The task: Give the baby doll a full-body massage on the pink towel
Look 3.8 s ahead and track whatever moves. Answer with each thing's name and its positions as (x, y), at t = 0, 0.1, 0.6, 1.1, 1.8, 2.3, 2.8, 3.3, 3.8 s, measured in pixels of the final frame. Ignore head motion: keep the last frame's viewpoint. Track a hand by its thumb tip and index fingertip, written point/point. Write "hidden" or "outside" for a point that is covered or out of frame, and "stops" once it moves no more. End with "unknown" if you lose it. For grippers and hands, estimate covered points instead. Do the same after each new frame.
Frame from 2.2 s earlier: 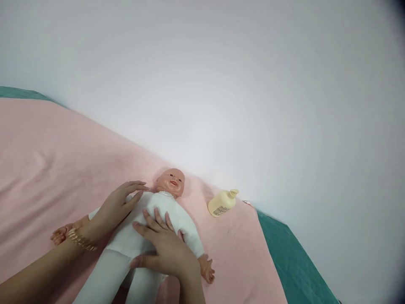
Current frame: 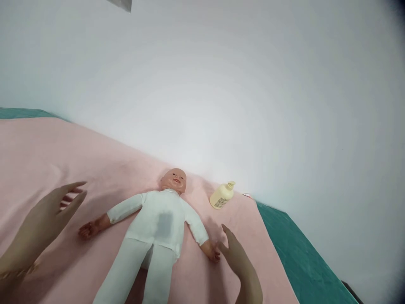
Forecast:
baby doll in white outfit: (157, 224) (157, 224) (157, 224) (159, 222) (165, 219) (163, 220) (159, 222) stops
right hand: (215, 237)/(223, 227) (214, 247)/(227, 236) (198, 257)/(204, 244) (220, 213)/(221, 206) (161, 240)/(164, 217) (163, 248)/(170, 215) (219, 231)/(219, 217) (220, 238)/(215, 227) (221, 222)/(222, 213)

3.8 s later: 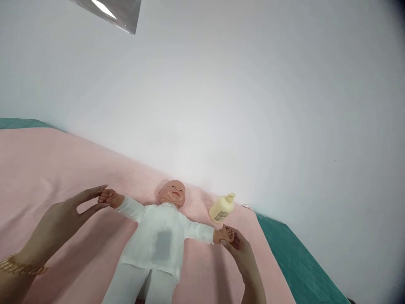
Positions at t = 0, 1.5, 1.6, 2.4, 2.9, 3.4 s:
right hand: (223, 238)/(223, 227) (222, 247)/(220, 231) (222, 255)/(217, 243) (221, 245)/(222, 226) (176, 245)/(181, 229) (161, 255)/(163, 238)

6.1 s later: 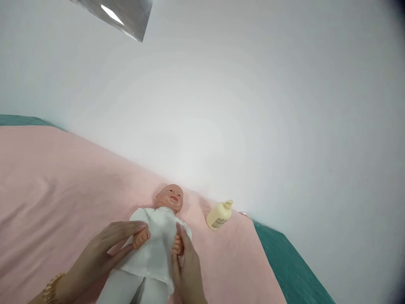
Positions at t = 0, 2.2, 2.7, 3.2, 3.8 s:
right hand: (174, 250)/(179, 226) (211, 273)/(213, 261) (214, 265)/(217, 246) (193, 243)/(200, 229) (162, 262)/(153, 251)

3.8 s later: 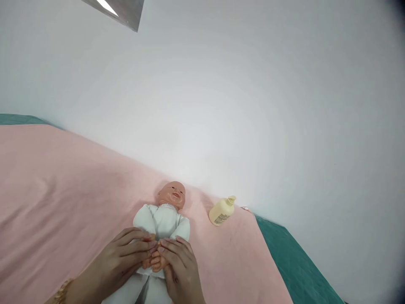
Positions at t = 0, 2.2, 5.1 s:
left hand: (145, 256)/(156, 255) (140, 241)/(141, 225) (127, 232)/(130, 218)
right hand: (166, 260)/(156, 250) (182, 254)/(183, 236) (194, 247)/(202, 233)

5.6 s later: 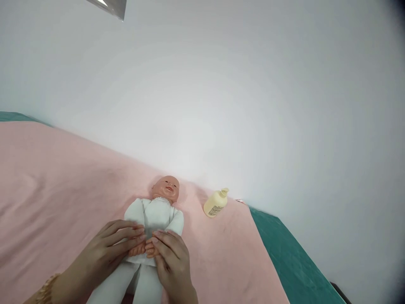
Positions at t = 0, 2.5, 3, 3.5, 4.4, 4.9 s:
left hand: (133, 248)/(145, 238) (121, 190)/(110, 175) (147, 185)/(145, 189) (149, 184)/(147, 189) (106, 221)/(92, 198) (93, 259)/(98, 238)

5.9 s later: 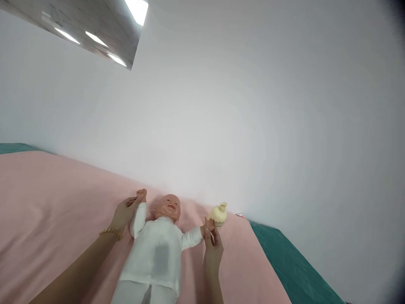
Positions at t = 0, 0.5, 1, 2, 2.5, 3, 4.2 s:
left hand: (145, 196)/(142, 200) (152, 198)/(145, 209) (149, 197)/(149, 204) unknown
right hand: (208, 227)/(209, 222) (194, 210)/(195, 208) (196, 209)/(193, 208) (196, 291)/(205, 271) (194, 298)/(202, 281) (208, 231)/(206, 226) (199, 209)/(195, 209)

